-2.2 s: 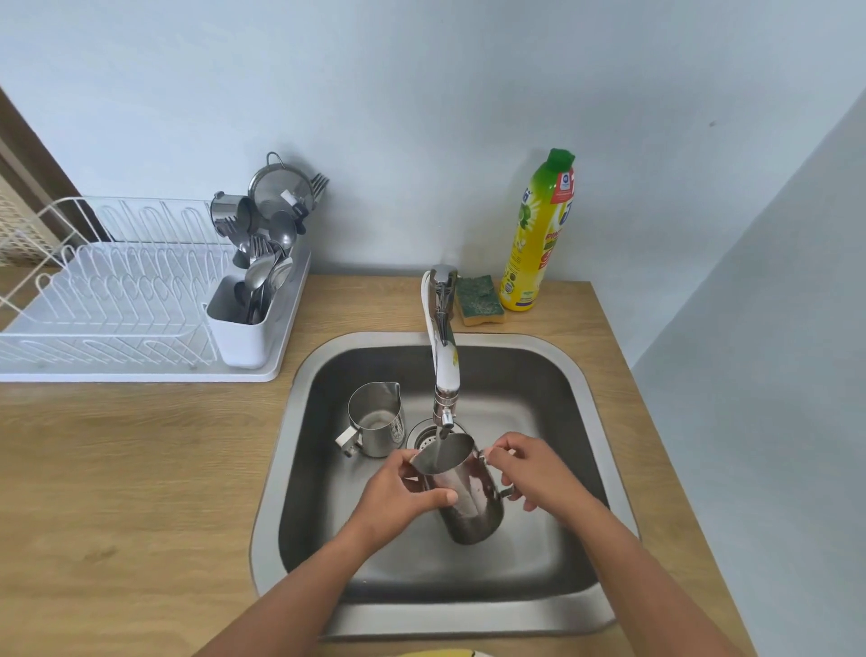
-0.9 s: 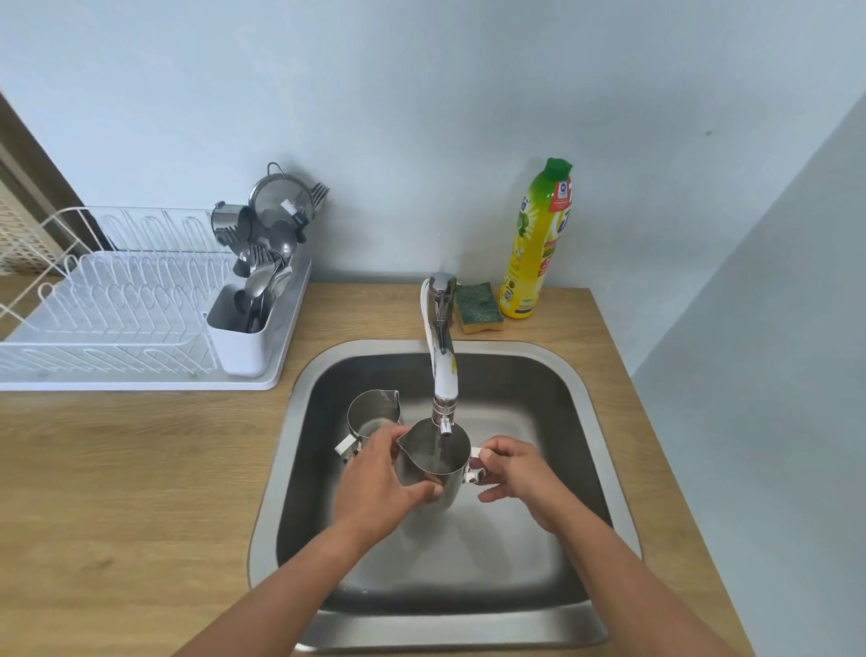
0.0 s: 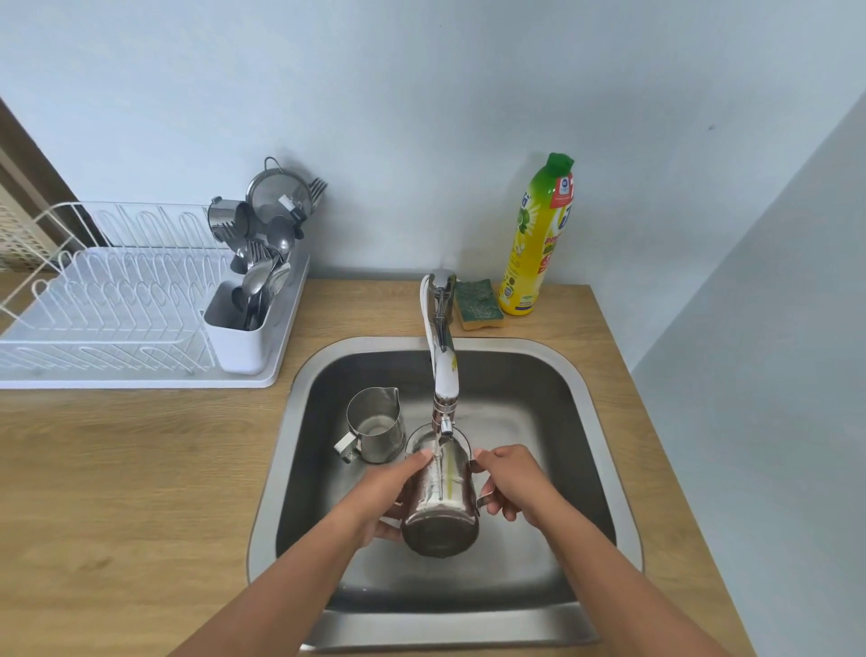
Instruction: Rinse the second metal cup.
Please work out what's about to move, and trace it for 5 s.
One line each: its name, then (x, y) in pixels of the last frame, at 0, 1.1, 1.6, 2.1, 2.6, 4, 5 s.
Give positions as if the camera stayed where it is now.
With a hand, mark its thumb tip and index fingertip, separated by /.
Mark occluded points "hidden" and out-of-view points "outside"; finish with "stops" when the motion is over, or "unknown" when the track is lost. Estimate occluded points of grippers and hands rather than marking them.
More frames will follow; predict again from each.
large steel pitcher cup: (440, 499) (458, 452) (440, 441) (411, 472) (461, 503) (444, 461) (437, 471)
left hand: (434, 450)/(433, 479) (456, 489)/(449, 424) (440, 470)/(425, 399) (427, 481)/(400, 416) (450, 497)/(431, 463) (443, 481)/(428, 420) (434, 469)/(421, 421)
right hand: (479, 453)/(476, 474) (494, 441)/(496, 445) (480, 439)/(475, 443) (451, 450)/(442, 452) (487, 447)/(496, 463) (483, 440)/(486, 448) (480, 439)/(484, 451)

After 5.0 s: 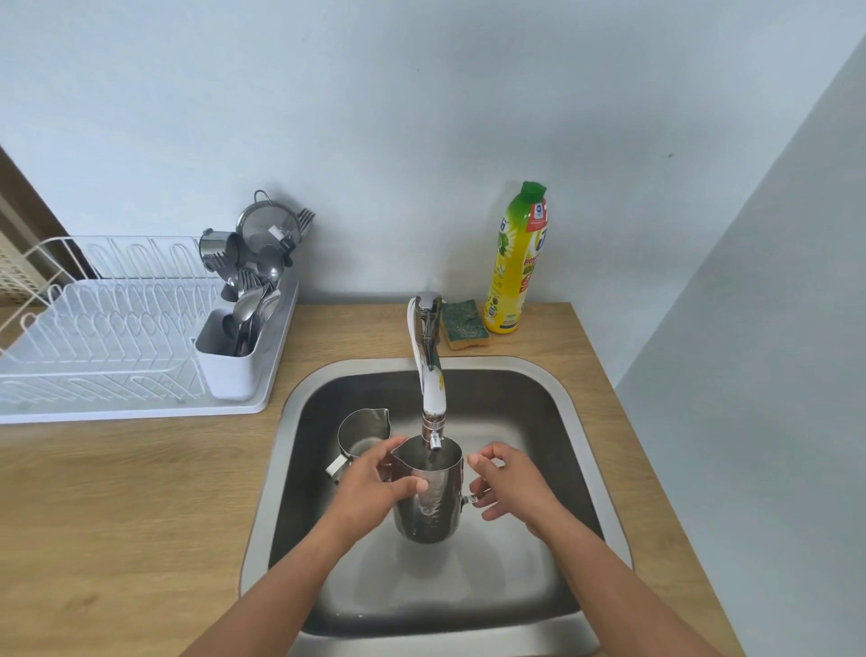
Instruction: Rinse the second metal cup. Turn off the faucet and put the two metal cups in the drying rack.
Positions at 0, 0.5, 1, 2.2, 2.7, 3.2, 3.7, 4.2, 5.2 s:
large steel pitcher cup: (429, 489) (430, 498) (433, 502) (435, 490) (467, 502) (492, 502) (483, 496) (485, 501) (504, 559)
small steel pitcher cup: (363, 435) (363, 435) (363, 435) (363, 435) (355, 456) (348, 526) (292, 517) (274, 569) hidden
left hand: (425, 487)/(412, 439) (418, 463)/(400, 443) (388, 367)/(390, 348) (388, 371)/(388, 317) (351, 479)/(348, 490) (371, 467)/(378, 479) (344, 502)/(360, 502) (334, 521)/(345, 518) (286, 532)/(294, 543)
right hand: (470, 456)/(474, 467) (470, 456)/(465, 473) (473, 465)/(469, 489) (472, 481)/(468, 492) (500, 473)/(500, 491) (499, 473)/(504, 493) (467, 540)/(470, 523) (480, 577)/(467, 546) (547, 569)/(531, 584)

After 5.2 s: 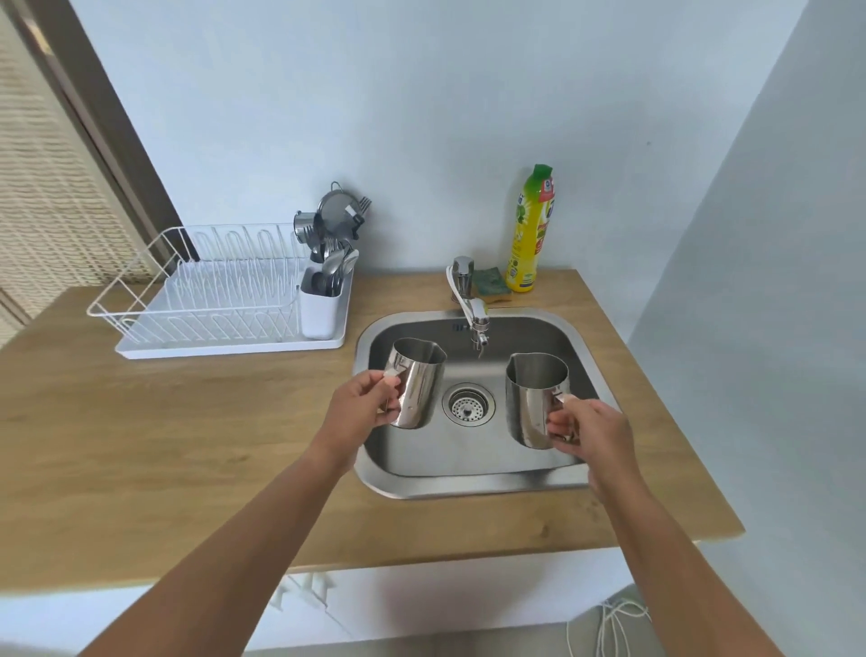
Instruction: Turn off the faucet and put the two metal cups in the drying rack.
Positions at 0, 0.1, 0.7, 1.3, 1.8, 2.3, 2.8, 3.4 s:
large steel pitcher cup: (537, 398) (520, 399) (334, 317) (245, 234) (246, 243) (243, 265) (241, 270) (231, 275)
small steel pitcher cup: (413, 382) (401, 379) (161, 319) (109, 234) (159, 239) (179, 259) (182, 266) (190, 275)
left hand: (393, 381)/(399, 388) (381, 378)/(385, 387) (166, 333)/(174, 335) (109, 292)/(122, 294) (152, 281)/(159, 289) (162, 296)/(170, 305) (189, 291)/(204, 298) (194, 281)/(198, 250)
right hand: (567, 399)/(556, 412) (556, 398)/(545, 407) (354, 304)/(348, 315) (237, 271)/(235, 274) (256, 283)/(257, 284) (255, 294)/(254, 301) (253, 286)/(236, 294) (233, 280)/(239, 270)

